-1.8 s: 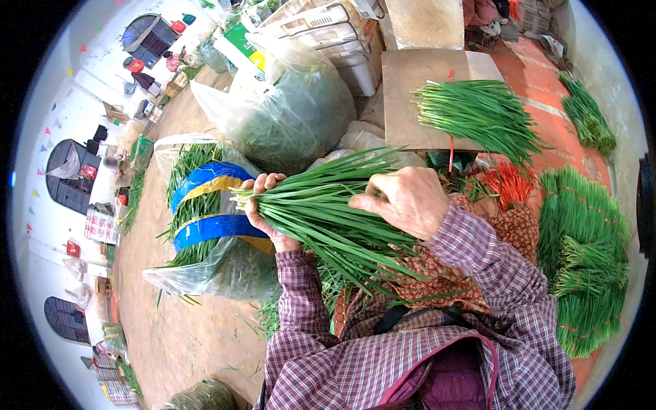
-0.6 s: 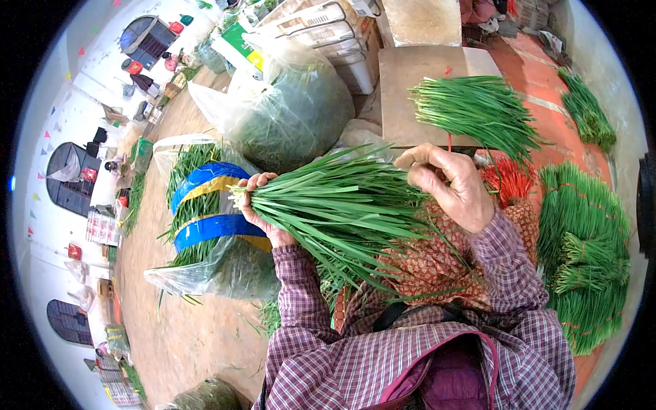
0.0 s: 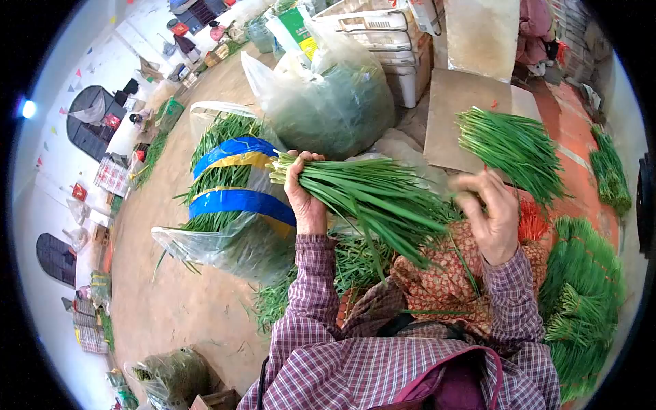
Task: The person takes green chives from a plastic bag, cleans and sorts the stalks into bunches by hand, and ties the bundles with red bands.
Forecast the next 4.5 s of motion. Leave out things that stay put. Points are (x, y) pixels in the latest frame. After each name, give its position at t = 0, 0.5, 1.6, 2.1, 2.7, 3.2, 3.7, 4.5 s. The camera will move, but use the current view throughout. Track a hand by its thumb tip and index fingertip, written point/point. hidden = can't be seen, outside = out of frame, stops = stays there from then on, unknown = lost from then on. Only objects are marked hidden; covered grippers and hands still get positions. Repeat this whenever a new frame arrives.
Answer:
thick bunch of trimmed green chives: (359, 195) (455, 159) (495, 127) (476, 124) hidden hidden hidden hidden
clear plastic bag with yellow tape: (395, 154) (395, 154) (395, 154) (395, 154) (395, 154) (395, 154) (395, 154) (382, 136)
bunch of untrimmed green chives: hidden hidden hidden hidden (388, 196) (356, 189) (383, 190) (393, 180)
left hand: (300, 163)/(293, 152) (414, 136)/(402, 110) (497, 125)/(491, 105) (371, 222)/(368, 219) (390, 204)/(390, 208) (361, 188)/(361, 185) (372, 215)/(365, 217) (344, 160)/(344, 162)
right hand: (452, 201)/(461, 181) (424, 197)/(447, 118) (505, 125)/(505, 111) (394, 171)/(387, 172) (393, 193)/(397, 195) (370, 197)/(372, 200) (383, 198)/(377, 204) (397, 167)/(392, 171)

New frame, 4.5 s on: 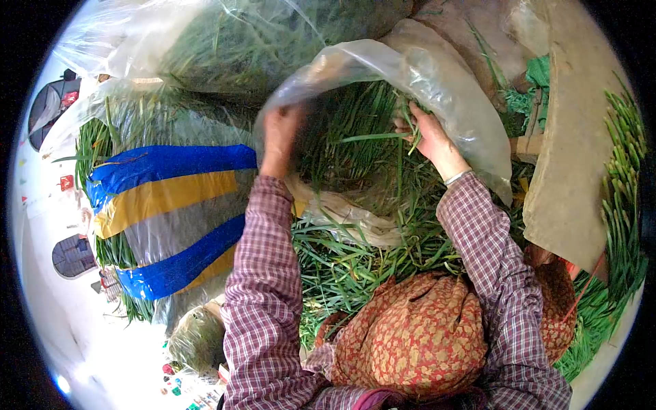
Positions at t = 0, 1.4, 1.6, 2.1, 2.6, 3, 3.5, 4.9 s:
clear plastic bag with yellow tape: (379, 87) (397, 104) (397, 104) (397, 104) (397, 104) (397, 104) (403, 95) (384, 113)
bunch of untrimmed green chives: (402, 118) (409, 141) (409, 142) (407, 151) (408, 155) (409, 152) (410, 164) (382, 195)
left hand: (300, 101)/(302, 99) (366, 167)/(338, 141) (366, 158)/(349, 140) (392, 180)/(387, 161) (339, 140)/(310, 122) (331, 127)/(328, 125) (302, 111)/(321, 114) (361, 245)/(347, 207)
right hand: (411, 103)/(402, 106) (396, 156)/(385, 154) (396, 156)/(385, 154) (400, 157)/(391, 156) (403, 156)/(399, 163) (401, 157)/(398, 164) (399, 160)/(397, 165) (433, 139)/(438, 112)

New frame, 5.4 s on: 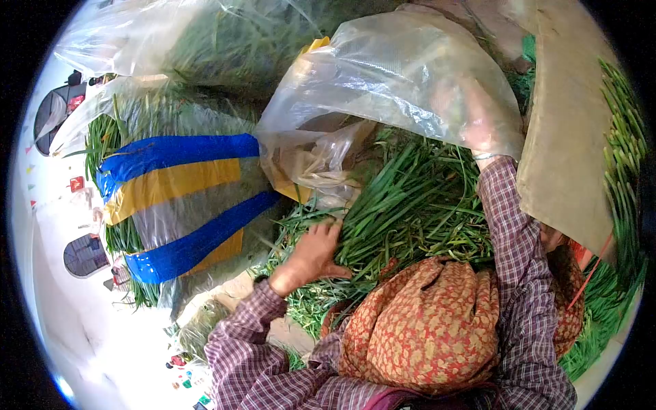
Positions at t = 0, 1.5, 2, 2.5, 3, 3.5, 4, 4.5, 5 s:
clear plastic bag with yellow tape: (390, 92) outside stops
bunch of untrimmed green chives: (384, 200) (350, 245) (270, 393) outside (229, 345) (252, 384) (246, 370) (258, 381) (245, 368)
left hand: (347, 264)/(342, 216) (410, 332)/(405, 316) (301, 372)/outside (286, 393)/(276, 399) (243, 350)/(218, 341) (263, 382)/(227, 381) (251, 364)/(222, 374) (266, 370)/(238, 393) (245, 359)/(217, 372)
right hand: (455, 105)/(450, 77) (398, 328)/(395, 289) outside/(341, 408) outside outside outside outside outside outside

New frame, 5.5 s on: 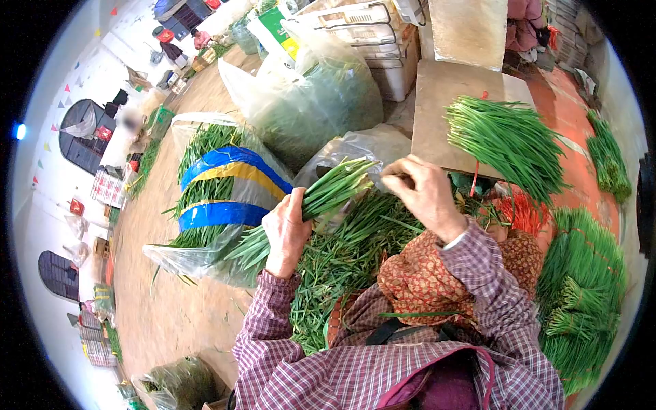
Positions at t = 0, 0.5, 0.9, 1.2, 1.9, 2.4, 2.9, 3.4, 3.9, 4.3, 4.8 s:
bunch of untrimmed green chives: (316, 202) (323, 201) (328, 198) (333, 199) (336, 201) (337, 201) (339, 215) (339, 216) (346, 214) (350, 206) (365, 220)
left hand: (312, 214)/(303, 194) (327, 212)/(314, 192) (335, 212)/(323, 198) (344, 215)/(335, 199) (337, 217)/(325, 205) (338, 217)/(327, 193) (344, 239)/(343, 233) (346, 240)/(346, 233) (358, 235)/(360, 228) (371, 224)/(365, 213) (367, 220)/(371, 210)
right hand: (390, 179)/(396, 176) (378, 183)/(381, 188) (387, 177)/(386, 182) (385, 185)/(386, 179) (403, 193)/(403, 188) (410, 166)/(420, 169) (398, 161)/(399, 158) (416, 145)/(416, 146) (364, 190)/(371, 182) (396, 176)/(410, 155) (388, 190)/(381, 195)

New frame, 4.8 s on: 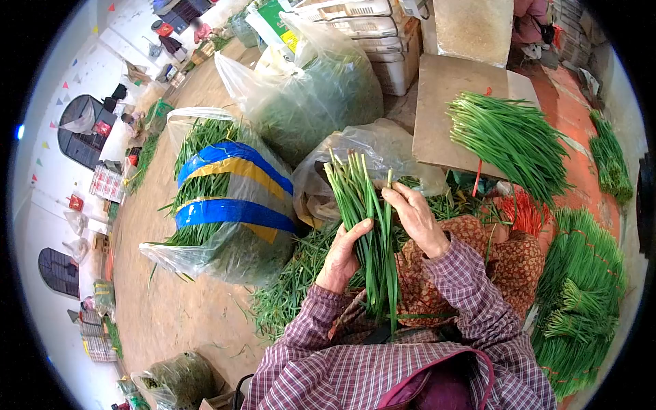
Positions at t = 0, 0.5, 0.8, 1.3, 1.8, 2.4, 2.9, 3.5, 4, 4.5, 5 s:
bunch of untrimmed green chives: (364, 220) (366, 216) (355, 214) (358, 215) (357, 212) (350, 214) (352, 214) (335, 226) (300, 218) (345, 221) (345, 217)
small bunch of sorted chive stalks: hidden (412, 212) (439, 181) (404, 181) (406, 187) (421, 183) (415, 186) (438, 180) (432, 181) (418, 193) (416, 195)
left hand: (366, 221)/(370, 210) (377, 224)/(375, 212) (365, 218)/(368, 213) (372, 222)/(371, 213) (369, 221)/(368, 211) (362, 226)/(359, 215) (365, 228)/(364, 216) (345, 239)/(347, 230) (308, 222)/(312, 211) (354, 231)/(356, 220) (354, 230)/(356, 217)
right hand: (388, 190)/(381, 195) (377, 175)/(380, 167) (426, 139)/(418, 135) (372, 175)/(378, 165) (368, 183)/(387, 169) (384, 180)/(389, 167) (378, 190)/(383, 177) (404, 165)/(414, 163) (394, 179)/(403, 170) (385, 182)/(394, 176) (384, 182)/(382, 188)

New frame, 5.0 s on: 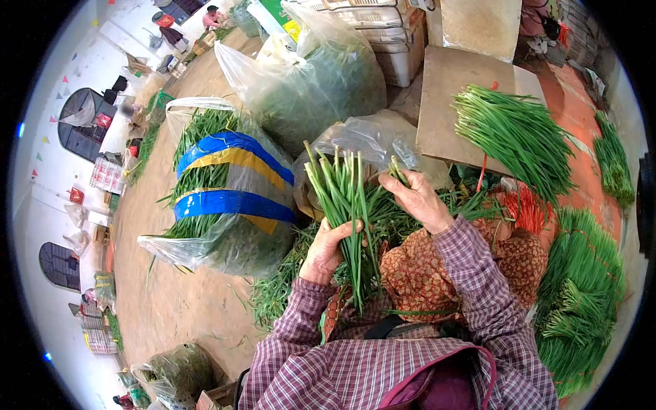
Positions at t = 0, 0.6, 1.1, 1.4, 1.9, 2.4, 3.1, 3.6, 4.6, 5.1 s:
bunch of untrimmed green chives: (346, 210) (355, 210) (337, 206) (355, 209) (343, 210) (349, 210) (362, 208) (347, 199) (372, 204) (358, 196)
small bunch of sorted chive stalks: (420, 190) (409, 199) (475, 155) (425, 177) (479, 156) (441, 175) (403, 193) (411, 202) (420, 210) (411, 206)
left hand: (356, 224)/(358, 211) (363, 220)/(365, 206) (350, 209)/(356, 204) (369, 214)/(371, 209) (351, 209)/(358, 206) (360, 209)/(366, 207) (372, 211)/(378, 202) (360, 191)/(367, 183) (382, 201)/(391, 199) (375, 191)/(380, 187)
right hand: (387, 175)/(384, 181) (378, 169)/(382, 177) (489, 116)/(480, 117) (397, 151)/(402, 152) (478, 112)/(471, 113) (427, 147)/(428, 147) (398, 162)/(393, 156) (392, 169)/(393, 169) (385, 161)/(393, 164) (386, 167)/(391, 164)

